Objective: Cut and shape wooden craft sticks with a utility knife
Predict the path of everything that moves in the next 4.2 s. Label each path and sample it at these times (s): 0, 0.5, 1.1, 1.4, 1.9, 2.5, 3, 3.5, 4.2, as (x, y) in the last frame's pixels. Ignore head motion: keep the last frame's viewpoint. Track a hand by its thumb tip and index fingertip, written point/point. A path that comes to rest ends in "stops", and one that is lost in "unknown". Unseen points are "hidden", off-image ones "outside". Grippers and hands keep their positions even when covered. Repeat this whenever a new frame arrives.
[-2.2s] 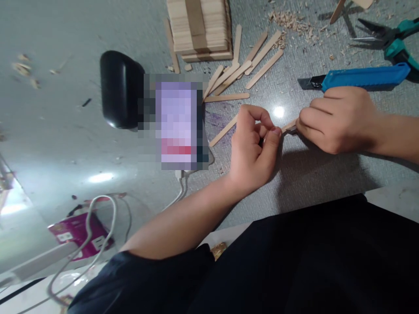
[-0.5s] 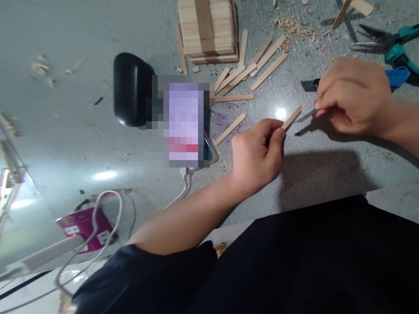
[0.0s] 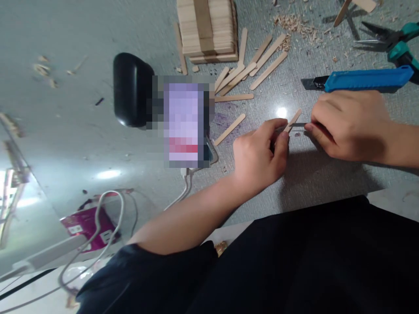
wooden craft stick: (291, 123) (290, 125) (289, 124) (289, 123) (289, 124) (288, 124) (289, 124) (288, 124) (296, 134)
pink-handled folding knife: (303, 126) (302, 129) (299, 134) (301, 132) (300, 134) (301, 128) (301, 129) (305, 115) (312, 103)
left hand: (285, 134)/(286, 125) (279, 140)/(286, 126) (284, 137)/(287, 125) (284, 136)/(288, 121) (284, 136)/(287, 121) (283, 135)/(286, 120) (283, 135)/(285, 120) (283, 135)/(285, 120) (282, 133)/(288, 135)
right hand: (304, 125)/(308, 121) (308, 129)/(308, 128) (309, 126)/(315, 138) (306, 125)/(317, 138) (305, 130)/(315, 136) (305, 128)/(315, 133) (304, 129)/(316, 134) (308, 118)/(319, 126) (317, 107)/(315, 112)

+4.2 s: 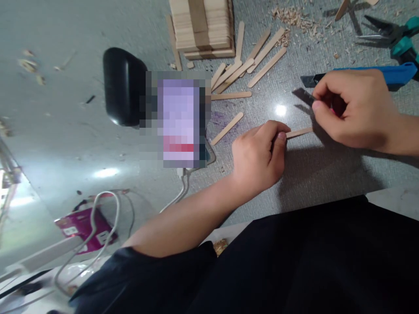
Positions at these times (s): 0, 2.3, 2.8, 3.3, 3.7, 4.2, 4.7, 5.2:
blue utility knife: (370, 73) (374, 166) (368, 157) (366, 156) (374, 147) (379, 160) (374, 149) (352, 171)
left hand: (282, 132)/(288, 134) (291, 138)/(298, 114) (287, 137)/(301, 116) (286, 137)/(302, 117) (287, 139)/(303, 118) (293, 136)/(308, 113) (291, 139)/(306, 114) (288, 139)/(304, 113)
right hand: (317, 106)/(315, 111) (342, 175)/(334, 153) (337, 156)/(327, 157) (334, 158)/(329, 162) (335, 145)/(325, 155) (326, 156)/(323, 165) (321, 150)/(329, 164) (316, 160)/(322, 169)

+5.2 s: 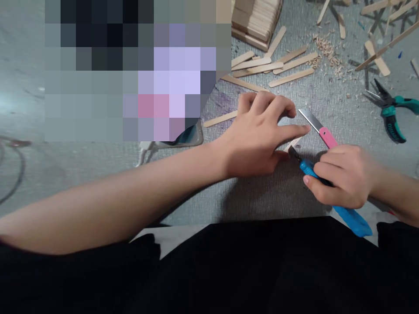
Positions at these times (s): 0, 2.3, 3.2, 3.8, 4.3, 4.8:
blue utility knife: (333, 195) (362, 164) (361, 165) (361, 165) (361, 176) (360, 181)
left hand: (283, 150)/(306, 133) (288, 157)/(307, 133) (288, 157)/(308, 132) (288, 157)/(307, 134) (288, 157)/(307, 133) (294, 158)/(304, 132)
right hand: (308, 178)/(311, 187) (336, 182)/(323, 152) unknown

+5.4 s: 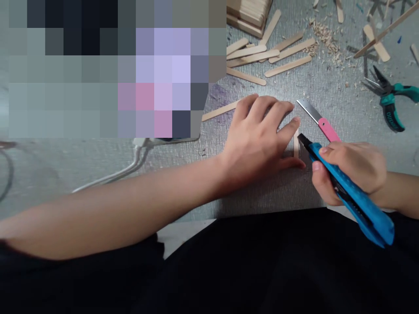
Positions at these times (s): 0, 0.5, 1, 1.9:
blue utility knife: (348, 190) (363, 124) (364, 146) (362, 157)
right hand: (316, 163)/(317, 173) (332, 116)/(342, 127) (331, 134)/(332, 140) (325, 145)/(330, 148)

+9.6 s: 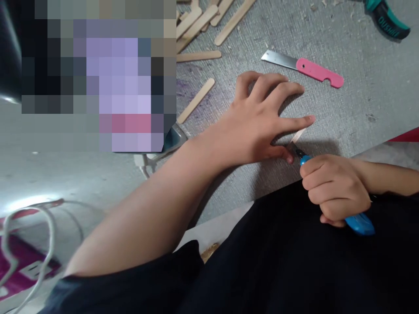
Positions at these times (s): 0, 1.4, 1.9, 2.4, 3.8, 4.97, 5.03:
wooden craft stick: (297, 136) (293, 122) (292, 124) (294, 122) (298, 120) (293, 109) (293, 110)
blue utility knife: (334, 191) (314, 176) (327, 177) (329, 176) (326, 170) (313, 137) (311, 138)
left hand: (289, 152)/(314, 124) (290, 141)/(305, 104) (287, 142)/(303, 105) (287, 142)/(302, 106) (289, 133)/(307, 102) (294, 123)/(294, 96) (292, 122)/(294, 96)
right hand: (313, 223)/(337, 207) (306, 191)/(312, 189) (313, 216)/(326, 189) (316, 220)/(331, 188) (308, 205)/(326, 187) (301, 126)/(301, 123) (300, 126)/(301, 123)

